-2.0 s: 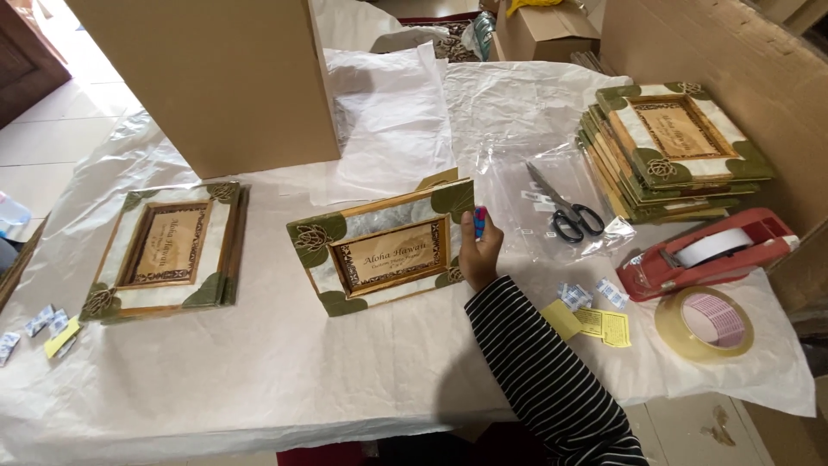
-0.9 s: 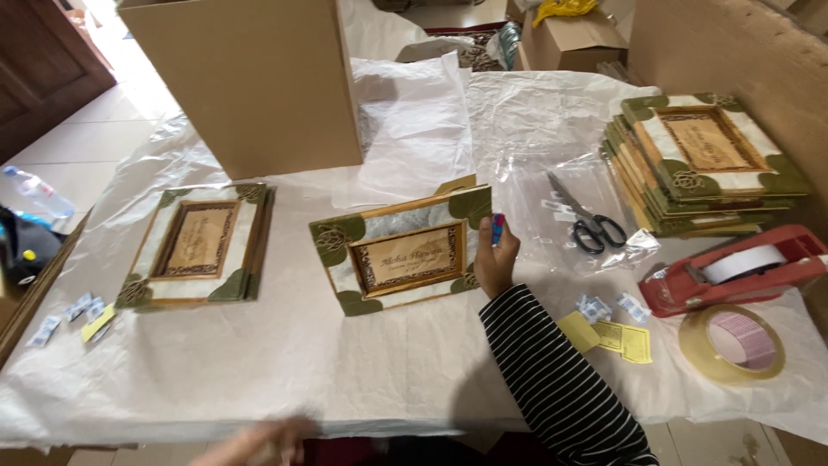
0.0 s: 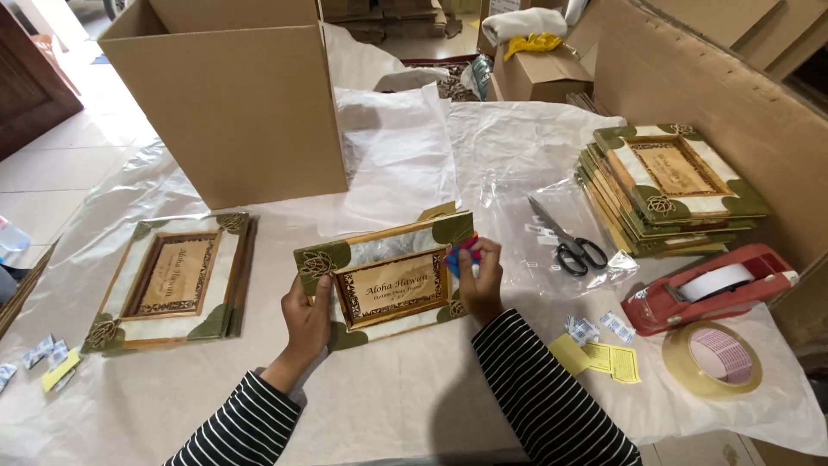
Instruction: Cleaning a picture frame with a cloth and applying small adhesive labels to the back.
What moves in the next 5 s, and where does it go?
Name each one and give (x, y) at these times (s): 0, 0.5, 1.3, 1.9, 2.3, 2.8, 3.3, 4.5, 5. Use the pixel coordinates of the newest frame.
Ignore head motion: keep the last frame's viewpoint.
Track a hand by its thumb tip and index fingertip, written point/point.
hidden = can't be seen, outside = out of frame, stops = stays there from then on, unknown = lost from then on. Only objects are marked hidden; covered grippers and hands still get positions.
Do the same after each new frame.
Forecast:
small multicolored cloth: (463, 255) (452, 260) (459, 256) (460, 258) (458, 257) (461, 258) (458, 258) (447, 263) (447, 264)
left hand: (323, 279)/(330, 276) (315, 273)/(329, 281) (312, 270)/(325, 290) (312, 269)/(324, 289) stops
right hand: (461, 250)/(469, 252) (445, 253)/(468, 219) (454, 246)/(450, 266) (459, 249)/(452, 265) (455, 249)/(453, 266) (457, 248)/(456, 270) (447, 251)/(450, 268) (433, 258)/(442, 250) (429, 264)/(443, 264)

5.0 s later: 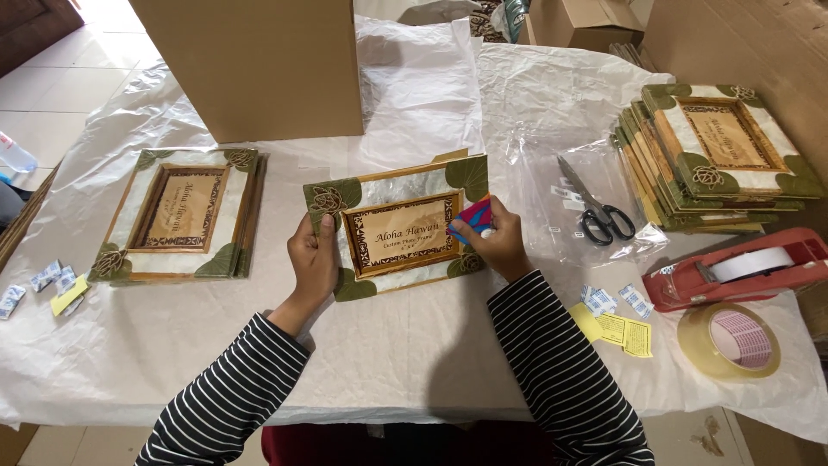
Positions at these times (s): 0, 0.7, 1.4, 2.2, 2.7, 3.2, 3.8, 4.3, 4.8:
green and white picture frame: (401, 233) (401, 232) (412, 238) (400, 231) (402, 230) (402, 232) (403, 230) (411, 239) (418, 248)
small multicolored cloth: (472, 219) (471, 218) (479, 219) (473, 216) (503, 203) (479, 216) (477, 215) (520, 207) (540, 210)
left hand: (323, 210)/(339, 230) (325, 213)/(339, 227) (331, 225)/(343, 219) (325, 214)/(340, 231) (324, 214)/(342, 226) (326, 213)/(342, 229) (325, 215)/(344, 223) (332, 227)/(346, 240) (337, 248)/(345, 258)
right hand: (453, 218)/(468, 219) (450, 224)/(467, 213) (463, 203)/(477, 214) (444, 226)/(464, 208) (517, 193)/(494, 218) (488, 200)/(473, 218) (484, 203)/(482, 181) (537, 209)/(543, 177) (560, 205)/(541, 190)

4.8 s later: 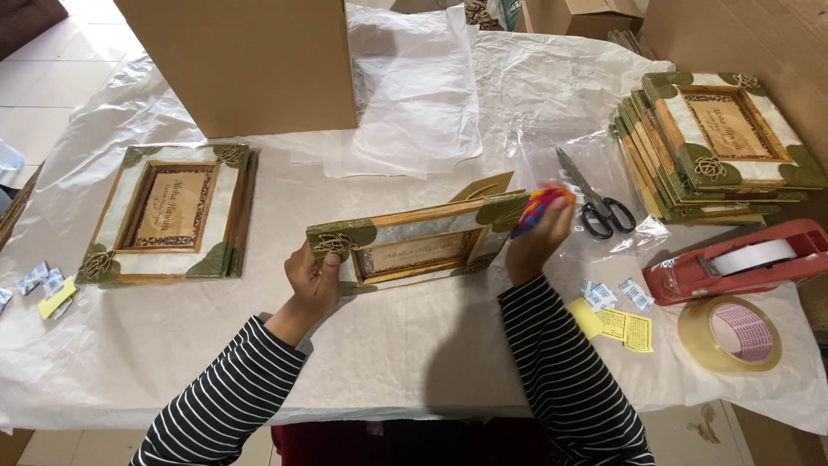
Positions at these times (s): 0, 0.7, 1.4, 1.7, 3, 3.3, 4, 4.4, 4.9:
green and white picture frame: (415, 249) (415, 252) (410, 243) (405, 236) (397, 229) stops
small multicolored cloth: (541, 207) (506, 193) (525, 207) (484, 221) (466, 221) (479, 215) (464, 223) (475, 218) (459, 222)
left hand: (331, 250)/(339, 259) (324, 253)/(337, 259) (324, 230)/(341, 233) (319, 227)/(335, 221) (310, 217)/(331, 227) stops
right hand: (562, 202)/(542, 186) (502, 192)/(492, 196) (553, 185)/(532, 162) (498, 203)/(494, 178) (468, 204)/(464, 206) (485, 197)/(474, 200) (460, 206)/(462, 212) (490, 197)/(472, 219) (455, 212)/(474, 170)

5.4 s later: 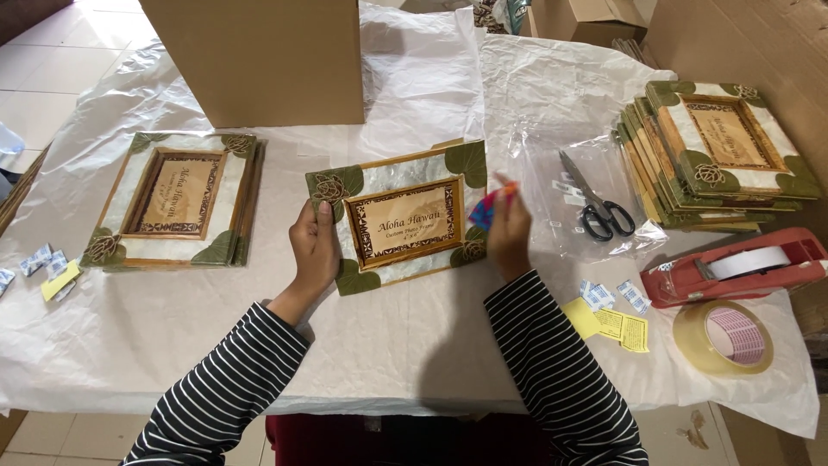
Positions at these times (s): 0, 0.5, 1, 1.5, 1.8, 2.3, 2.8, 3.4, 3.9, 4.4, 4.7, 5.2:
small multicolored cloth: (489, 207) (467, 218) (461, 210) (460, 212) (465, 209) (471, 205) (470, 206) (498, 198) (478, 201) (414, 256) (412, 268) (451, 237)
right hand: (496, 195)/(488, 180) (470, 216)/(483, 201) (442, 213)/(474, 189) (459, 206)/(466, 191) (479, 201)/(469, 194) (463, 207)/(465, 204) (458, 205)/(466, 204) (502, 196)/(497, 165) (488, 206)/(492, 163) (415, 263)/(415, 249) (422, 274)/(419, 265) (456, 243)/(464, 242)

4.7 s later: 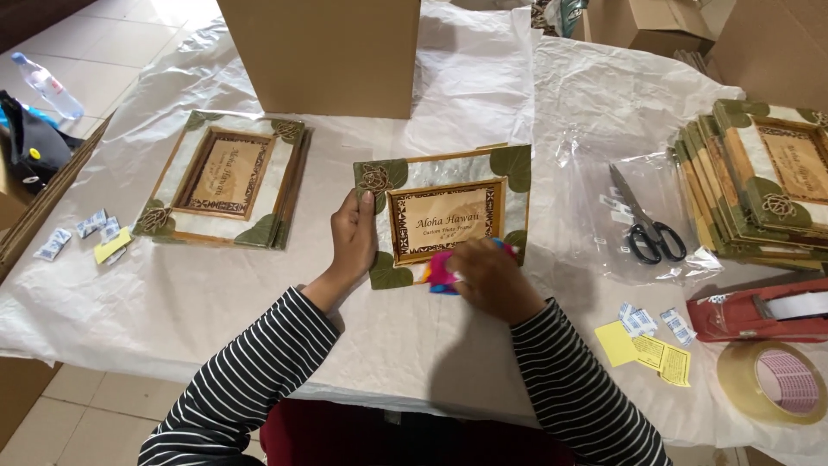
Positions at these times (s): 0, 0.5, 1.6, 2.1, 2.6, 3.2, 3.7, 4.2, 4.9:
green and white picture frame: (445, 220) (443, 221) (446, 225) (449, 224) (451, 226) (436, 227) (440, 231) (474, 206) (455, 190)
small multicolored cloth: (446, 271) (490, 243) (427, 283) (430, 284) (410, 273) (357, 225) (427, 174) (452, 193) (430, 238)
left hand: (363, 197)/(382, 205) (363, 195)/(383, 204) (364, 200)/(384, 208) (354, 207)/(381, 199) (352, 205)/(382, 211) (339, 210)/(371, 219) (375, 211)/(376, 197) (365, 227)/(366, 192) (373, 190)/(373, 172)
right hand: (455, 277)/(454, 269) (494, 250)/(503, 249) (441, 289)/(430, 281) (441, 289)/(433, 285) (395, 295)/(396, 289) (365, 228)/(354, 228) (437, 167)/(423, 154) (449, 194)/(476, 186) (435, 228)/(457, 225)

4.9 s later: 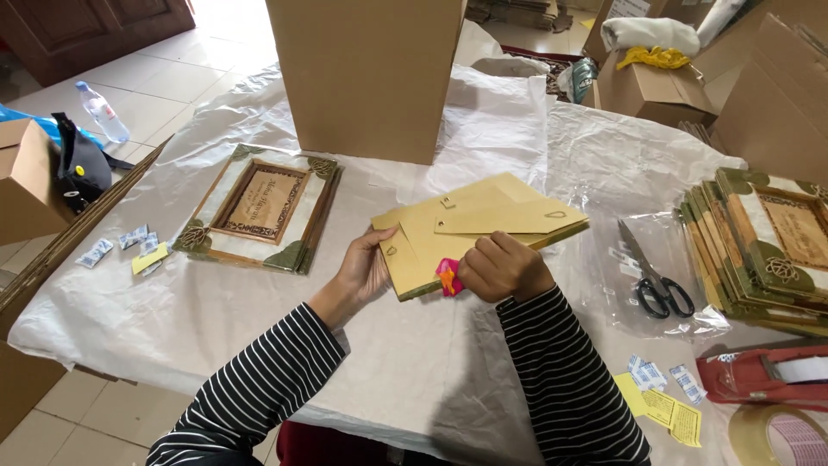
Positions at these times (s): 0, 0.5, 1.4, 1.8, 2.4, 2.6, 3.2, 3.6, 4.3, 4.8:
green and white picture frame: (474, 234) (443, 219) (451, 270) stops
small multicolored cloth: (449, 276) (451, 270) (429, 284) (485, 244) (425, 227) (399, 236) (394, 280) (412, 311) (487, 261) (499, 278)
left hand: (398, 228)/(397, 212) (379, 217)/(367, 185) (400, 240)/(396, 204) (402, 249)/(392, 207) (400, 250)/(390, 205) (402, 253)/(389, 207) (399, 242)/(390, 208) (408, 243)/(393, 209) stops
right hand: (454, 267)/(474, 266) (441, 275)/(462, 259) (413, 245)/(426, 241) (484, 198)/(497, 199) (423, 234)/(414, 217) (400, 252)/(389, 232) (395, 293)/(392, 283) (408, 325)/(406, 326) (495, 265)/(493, 265) (510, 275)/(515, 281)

